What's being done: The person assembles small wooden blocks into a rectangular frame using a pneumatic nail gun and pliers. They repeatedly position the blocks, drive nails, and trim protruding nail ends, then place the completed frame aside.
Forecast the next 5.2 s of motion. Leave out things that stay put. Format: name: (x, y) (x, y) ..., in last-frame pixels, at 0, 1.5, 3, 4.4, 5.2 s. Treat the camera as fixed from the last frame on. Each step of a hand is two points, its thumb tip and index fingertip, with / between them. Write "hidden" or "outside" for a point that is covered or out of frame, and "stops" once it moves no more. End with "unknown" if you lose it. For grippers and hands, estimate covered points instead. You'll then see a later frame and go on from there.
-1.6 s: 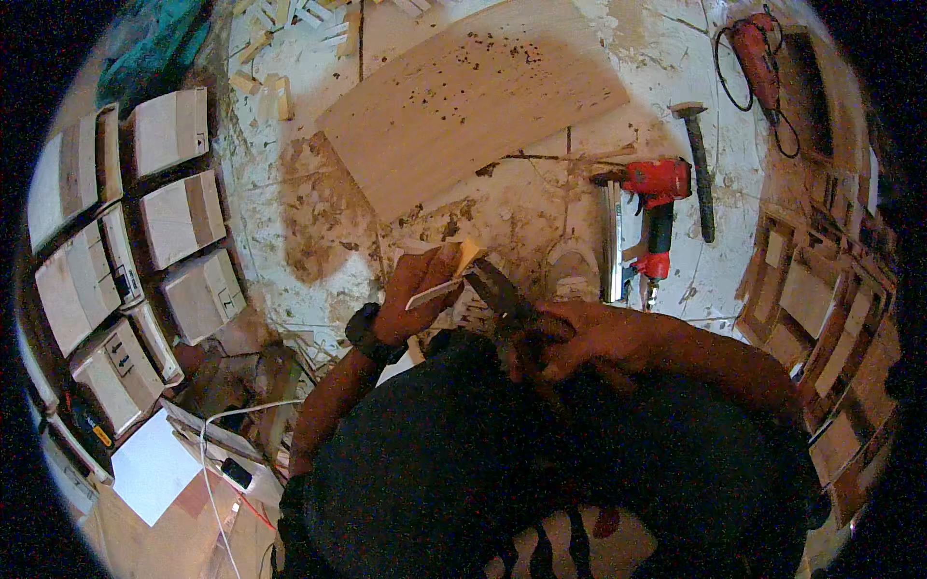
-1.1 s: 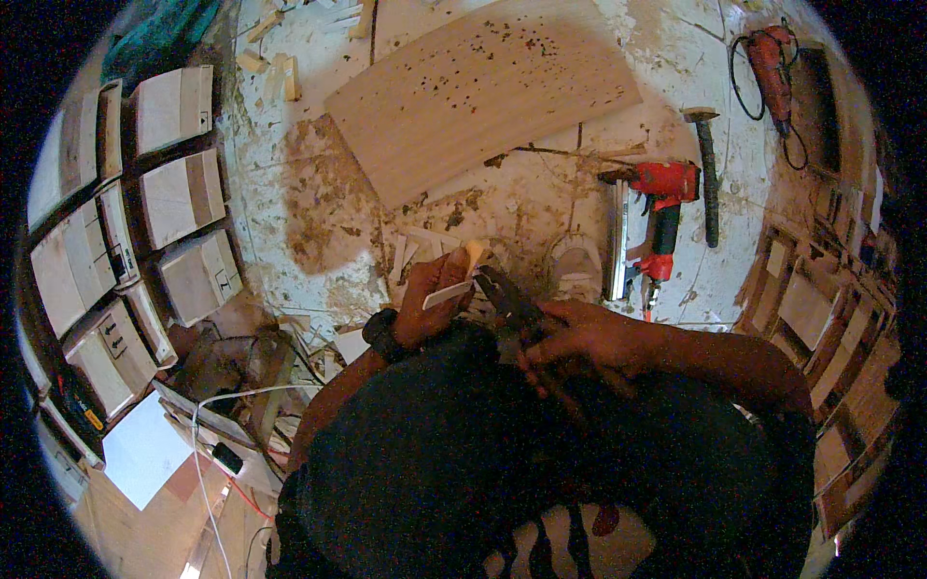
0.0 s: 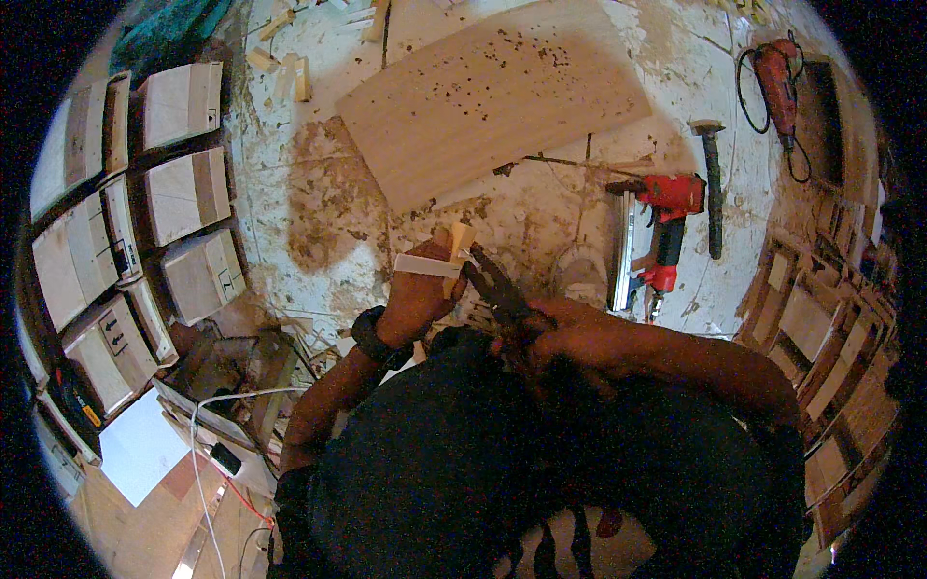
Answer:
dark metal pliers: (511, 311) (512, 338) (506, 330) (534, 314) (568, 307)
wooden block with white strip attached (T-shaped piece): (455, 261) (454, 293) (431, 288) (468, 259) (478, 298)
left hand: (461, 278)/(449, 243) (453, 284)/(449, 300) (418, 276)/(427, 283) (451, 250)/(469, 245) (467, 292)/(471, 273)
right hand: (533, 363)/(501, 333) (518, 376)/(504, 367) (530, 372)/(508, 341) (525, 368)/(538, 340) (594, 345)/(587, 315)

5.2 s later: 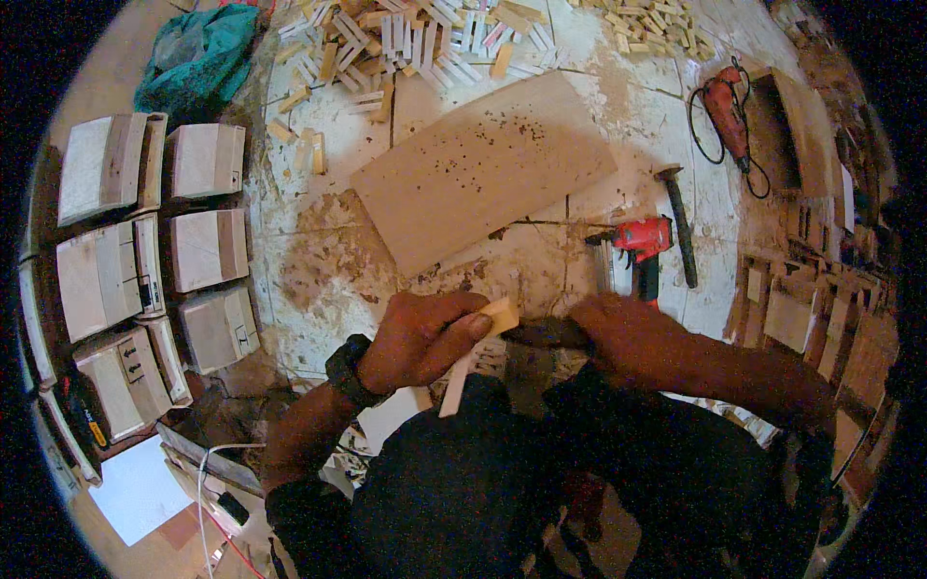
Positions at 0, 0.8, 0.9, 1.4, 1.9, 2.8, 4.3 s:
dark metal pliers: (562, 334) (564, 341) (564, 355) (560, 353) (546, 318) (539, 310) (576, 340)
wooden block with white strip attached (T-shaped piece): (488, 327) (497, 325) (496, 345) (482, 329) (479, 279) (479, 263) (510, 318)
left hand: (480, 320)/(481, 310) (506, 309)/(525, 318) (501, 316)/(526, 338) (486, 292)/(524, 298) (471, 255)/(504, 253) (475, 243)/(499, 239) (515, 304)/(517, 292)
right hand: (588, 363)/(579, 340) (598, 362)/(585, 334) (601, 373)/(586, 342) (570, 399)/(564, 375) (552, 364)/(550, 343) (559, 358)/(528, 310) (599, 366)/(592, 347)

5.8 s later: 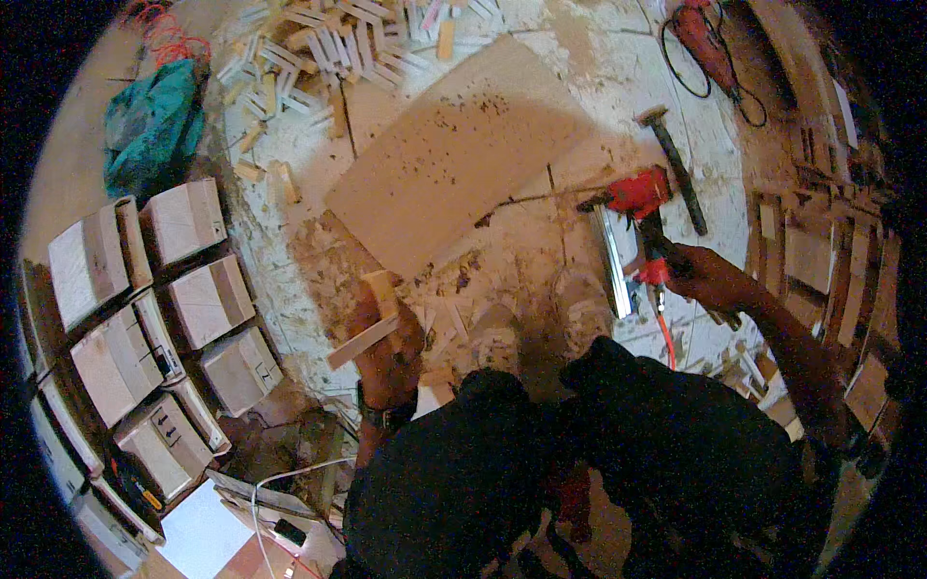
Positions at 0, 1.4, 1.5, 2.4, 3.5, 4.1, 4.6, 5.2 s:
dark metal pliers: (681, 268) (544, 282) (564, 263) (687, 274) (688, 297) stops
wooden block with white strip attached (T-shaped piece): (384, 307) (481, 311) (463, 303) (473, 189) (480, 156) stops
thin white strip: hidden hidden hidden hidden hidden (454, 191) (471, 163) (473, 160)
red pneumatic nail gun: (639, 217) (639, 217) (639, 217) (639, 217) (637, 222) (626, 209) (602, 195) (558, 172)
left hand: (362, 289)/(395, 273) (463, 273)/(503, 285) (453, 270)/(494, 277) (472, 175)/(466, 160) (444, 297)/(445, 285) (440, 206)/(440, 202) (459, 174)/(455, 178) (462, 173)/(457, 176)
right hand: (666, 291)/(660, 276) (551, 309)/(551, 275) (564, 277)/(565, 250) (678, 273)/(696, 267) (645, 230)/(639, 229) (634, 244)/(639, 212) (621, 238)/(624, 207) (581, 214)/(586, 198)

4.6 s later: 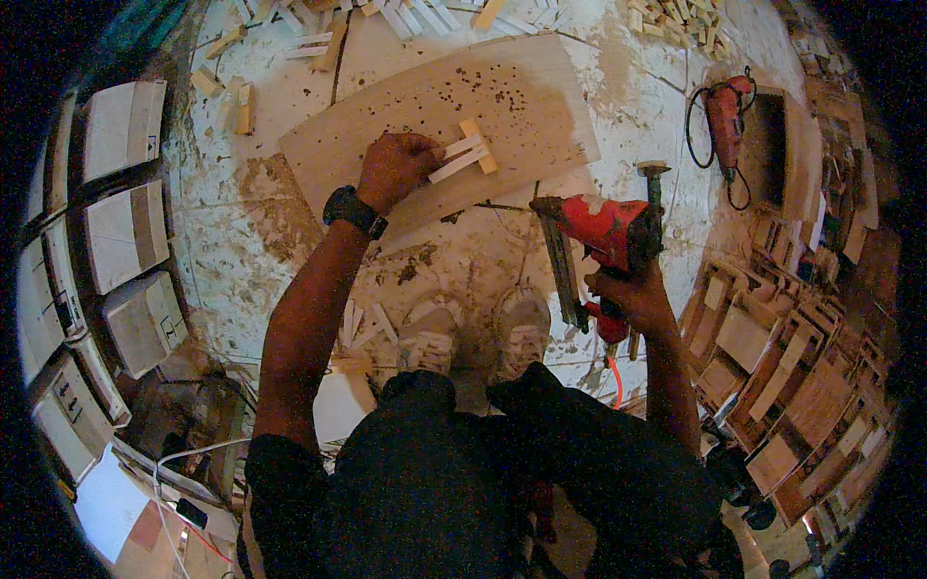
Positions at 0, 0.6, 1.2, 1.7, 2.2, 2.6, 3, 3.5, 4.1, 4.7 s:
thin white strip: (456, 148) (460, 145) (461, 152) (478, 153) (473, 157) (473, 159) (474, 158) (475, 159) (470, 153) hidden
red pneumatic nail gun: (603, 246) (575, 212) (511, 168) (546, 170) (528, 169) (522, 170) (527, 166) (520, 173) (643, 239) (644, 265)
left hand: (440, 156)/(432, 157) (444, 156)/(434, 156) (452, 154)/(445, 156) (464, 164)/(460, 165) (461, 165)/(462, 169) (465, 165)/(458, 165) (463, 164)/(458, 167) (464, 167)/(458, 167) (465, 174)/(459, 168) (443, 75)/(435, 72)
right hand: (591, 282)/(602, 250) (564, 249)/(572, 233) (517, 217)/(526, 199) (547, 221)/(553, 201) (534, 221)/(543, 213) (533, 220)/(540, 205) (536, 224)/(544, 197) (532, 219)/(534, 192) (627, 250)/(635, 226) (615, 264)/(626, 238)

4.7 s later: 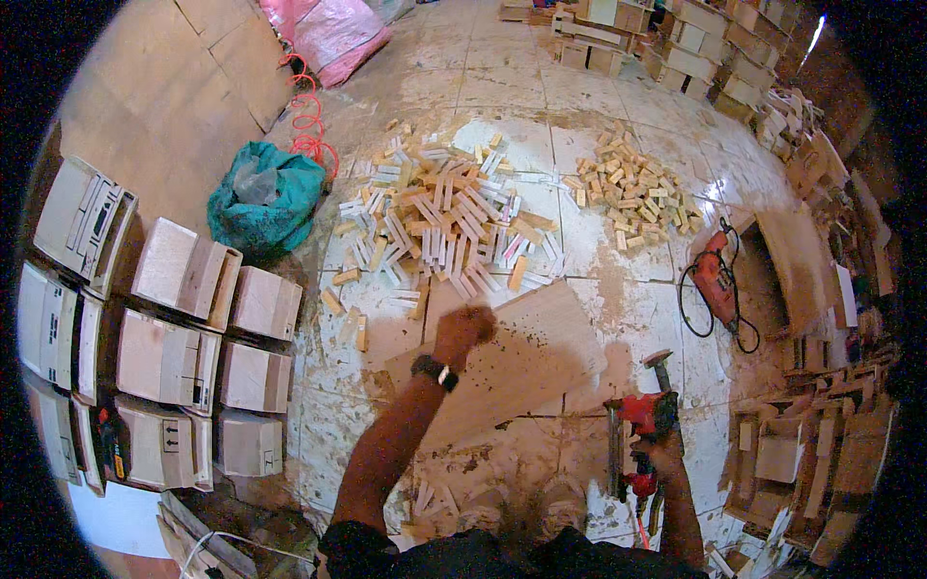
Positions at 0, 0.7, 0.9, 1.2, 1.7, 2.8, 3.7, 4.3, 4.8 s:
dark metal pliers: (654, 500) (654, 500) (654, 500) (654, 500) (654, 500) (664, 488) (559, 486) stops
red pneumatic nail gun: (643, 431) (629, 423) stops
small yellow wooden block: (361, 331) (361, 331) (361, 331) (364, 332) (408, 356) (545, 440) (534, 438) (538, 447) (540, 439)
left hand: (491, 325)/(487, 323) (364, 362)/(358, 357) (368, 350)/(358, 346) (375, 347)/(363, 344) (412, 369)/(401, 362) (531, 429)/(541, 431) (527, 439)/(530, 424) (530, 447)/(536, 436) (529, 441)/(534, 432)
right hand: (637, 442)/(645, 420) (634, 430)/(629, 420) (633, 433)/(628, 416) (639, 431)/(638, 413) (632, 432)/(638, 424) (645, 508)/(665, 486) (573, 522)/(549, 500) (576, 524)/(554, 512) (574, 523)/(550, 515)

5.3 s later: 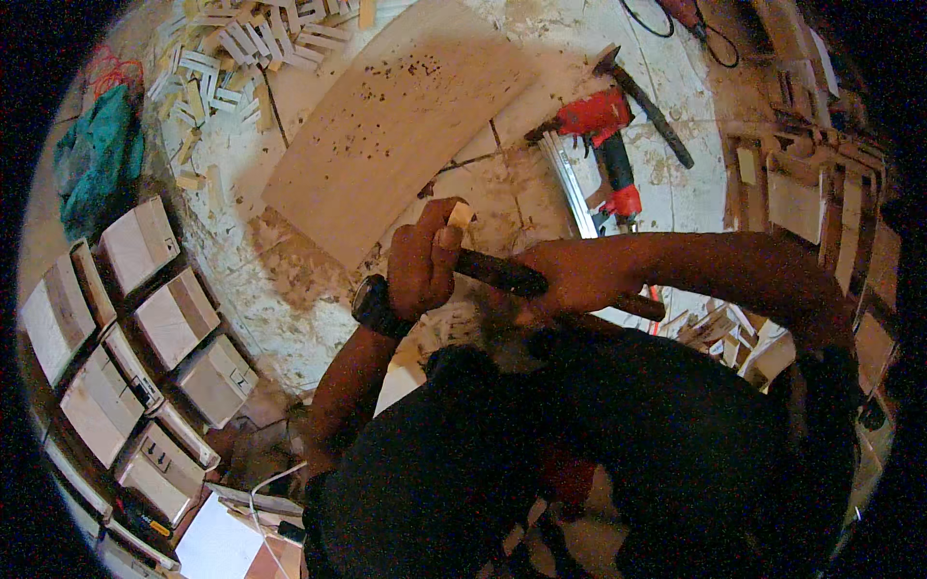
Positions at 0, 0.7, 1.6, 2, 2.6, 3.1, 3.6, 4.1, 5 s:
dark metal pliers: (519, 278) (518, 268) (505, 279) (505, 282) (497, 283) (499, 258) (492, 270) (504, 285) (486, 291)
small yellow wooden block: (459, 220) (431, 230) (450, 214) (451, 203) (441, 204) (405, 210) (420, 205) (451, 206) (421, 213)
left hand: (447, 229)/(447, 207) (413, 210)/(441, 213) (442, 222)/(449, 205) (445, 206)/(449, 196) (431, 208)/(440, 196) (390, 193)/(412, 185) (409, 198)/(425, 178) (445, 207)/(450, 198) (403, 215)/(419, 206)
right hand: (526, 321)/(516, 301) (569, 309)/(542, 299) (566, 325)/(528, 317) (533, 333)/(518, 324) (501, 334)/(514, 327) (507, 310)/(499, 292) (518, 319)/(501, 300) (548, 341)/(505, 317) (532, 357)/(507, 335)

